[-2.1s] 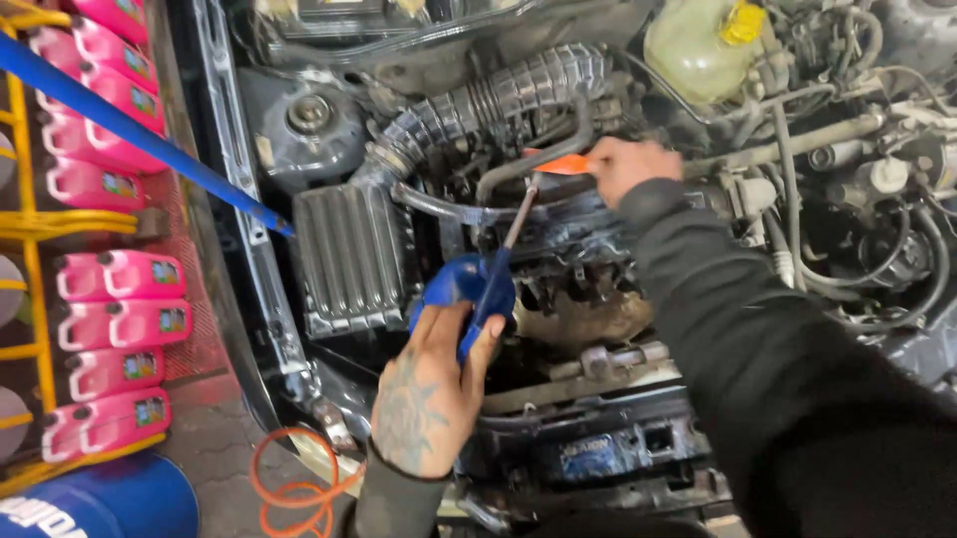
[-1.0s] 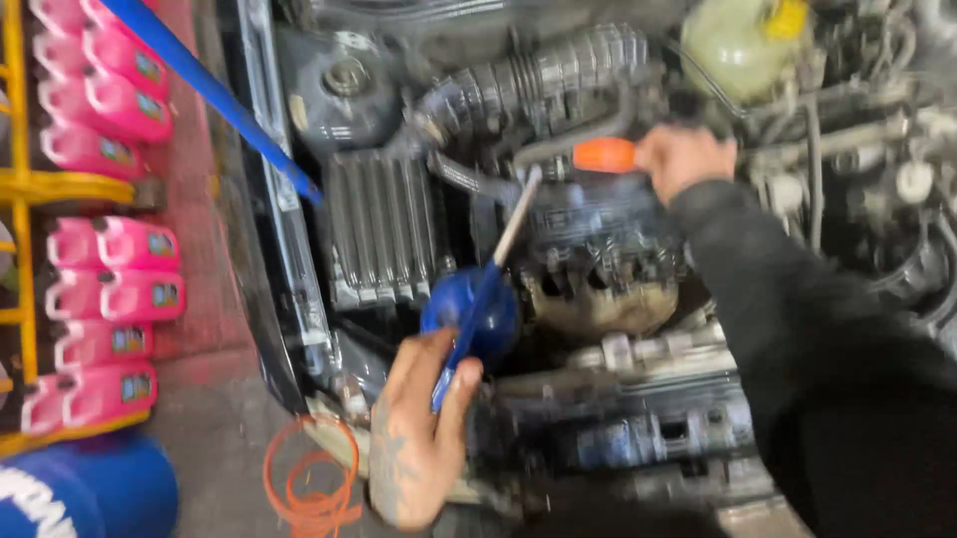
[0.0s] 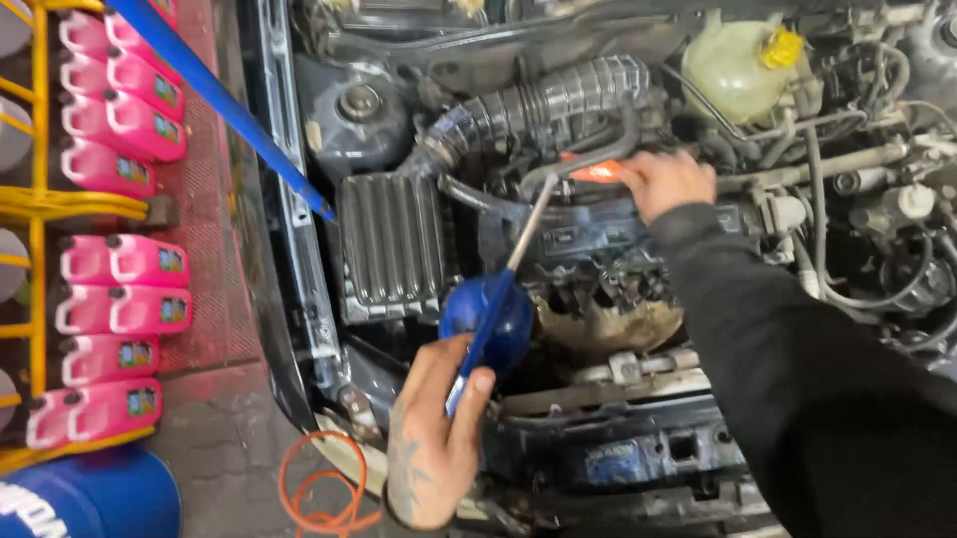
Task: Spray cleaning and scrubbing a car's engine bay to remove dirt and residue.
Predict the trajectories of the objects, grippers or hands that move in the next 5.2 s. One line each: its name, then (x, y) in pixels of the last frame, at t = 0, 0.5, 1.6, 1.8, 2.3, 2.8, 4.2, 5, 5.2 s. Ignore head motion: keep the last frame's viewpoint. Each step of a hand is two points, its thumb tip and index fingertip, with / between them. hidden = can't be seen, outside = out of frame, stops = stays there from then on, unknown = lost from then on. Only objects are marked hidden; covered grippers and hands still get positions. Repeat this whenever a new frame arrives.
left hand: (487, 374)/(479, 343) (476, 372)/(469, 338) (431, 326)/(423, 306) (389, 343)/(376, 311) (350, 352)/(351, 320) (334, 347)/(331, 315) (310, 371)/(323, 340) (298, 375)/(314, 341) (290, 371)/(310, 337)
right hand: (622, 173)/(635, 174) (616, 173)/(626, 172) (606, 185)/(605, 150) (545, 141)/(539, 109) (549, 138)/(544, 105) (516, 126)/(523, 122) (489, 166)/(475, 152) (498, 216)/(488, 191) (481, 187)/(465, 154)

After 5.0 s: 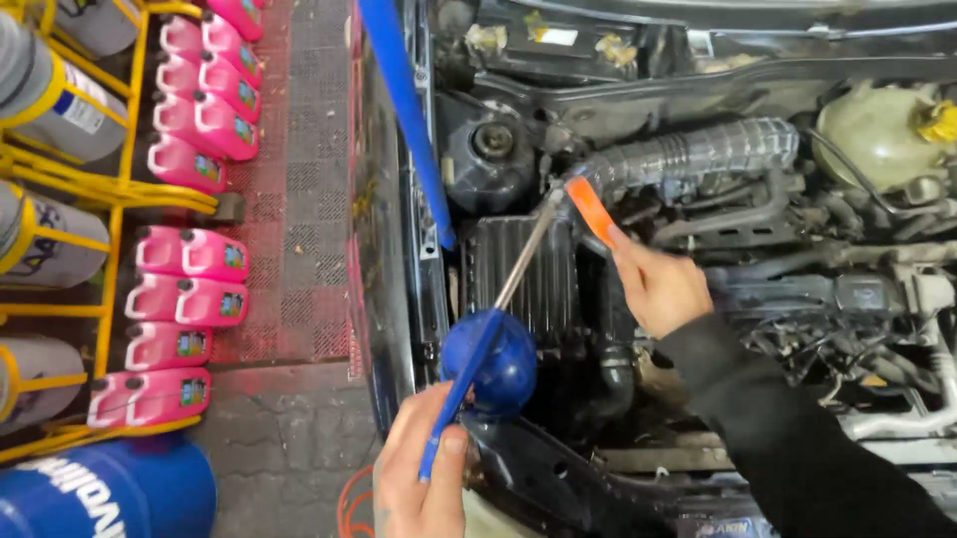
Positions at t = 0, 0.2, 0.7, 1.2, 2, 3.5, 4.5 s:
left hand: (462, 432)/(466, 392) (449, 426)/(459, 386) (426, 446)/(430, 403) (432, 444)/(434, 400) (453, 436)/(450, 394) (457, 414)/(454, 373) (513, 386)/(506, 355)
right hand: (625, 260)/(614, 232) (600, 226)/(588, 191) (681, 231)/(674, 223) (692, 198)/(687, 197) (625, 192)/(637, 196) (698, 84)/(685, 87) (703, 38)/(710, 67)

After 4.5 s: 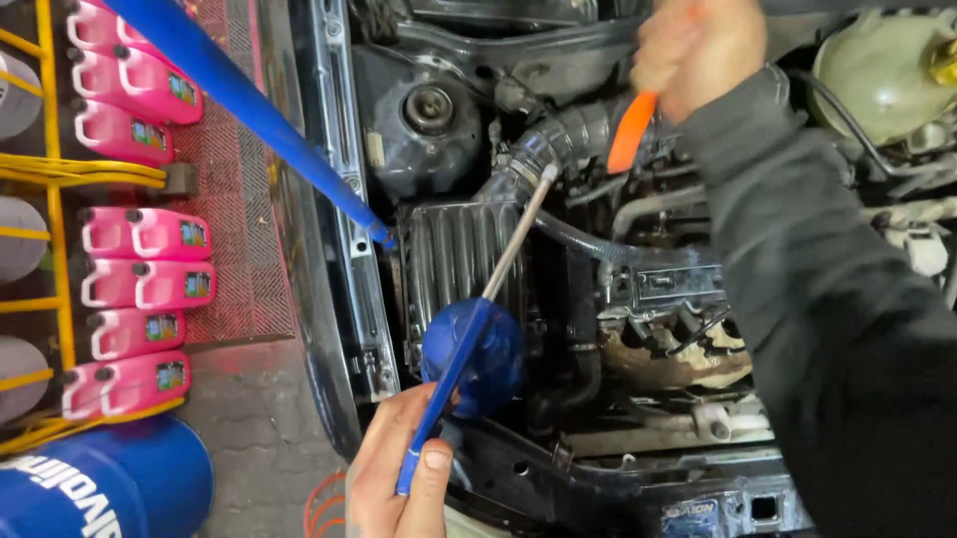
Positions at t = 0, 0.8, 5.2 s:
left hand: (450, 444)/(452, 394) (446, 434)/(439, 384) (596, 364)/(553, 334)
right hand: outside/(703, 32) outside/(655, 32) outside

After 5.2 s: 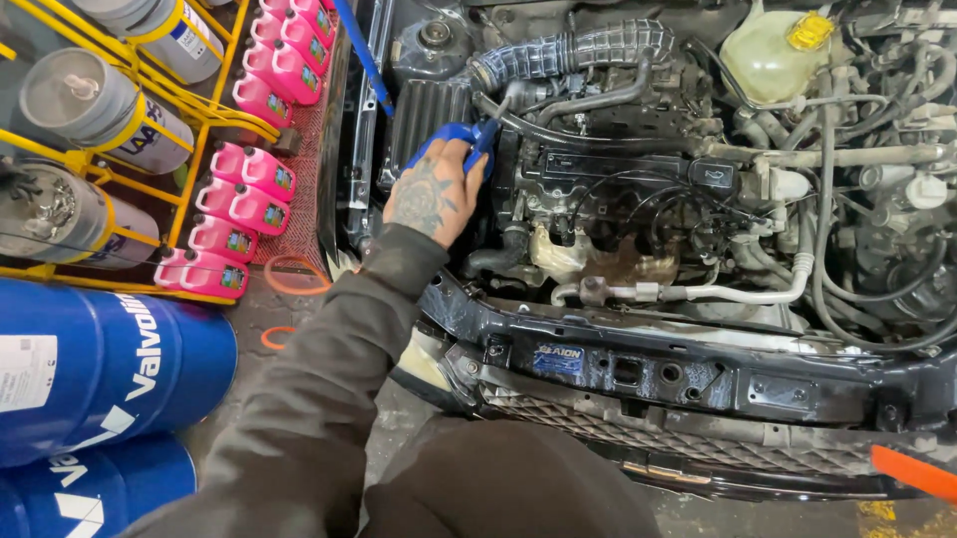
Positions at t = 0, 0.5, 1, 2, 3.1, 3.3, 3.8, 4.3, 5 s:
left hand: (482, 159)/(468, 155) (530, 150)/(516, 143) (524, 149)/(512, 135) (484, 107)/(480, 96) (451, 127)/(453, 127) (453, 122)/(455, 121) (458, 122)/(457, 124) (461, 129)/(460, 125) (464, 128)/(466, 132)
right hand: (941, 476)/(944, 493) outside outside (775, 16)/(749, 37) outside outside/(691, 2) outside/(675, 17) outside outside

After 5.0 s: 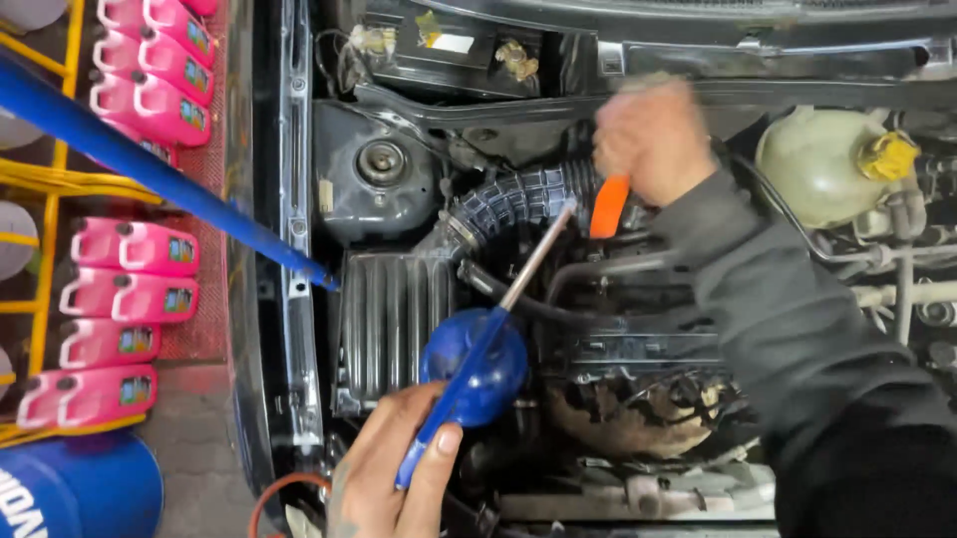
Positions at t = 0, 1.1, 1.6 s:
left hand: (455, 419)/(454, 385) (464, 438)/(463, 399) (459, 433)/(455, 393)
right hand: (664, 76)/(686, 98) (769, 68)/(769, 104) (753, 66)/(757, 88)

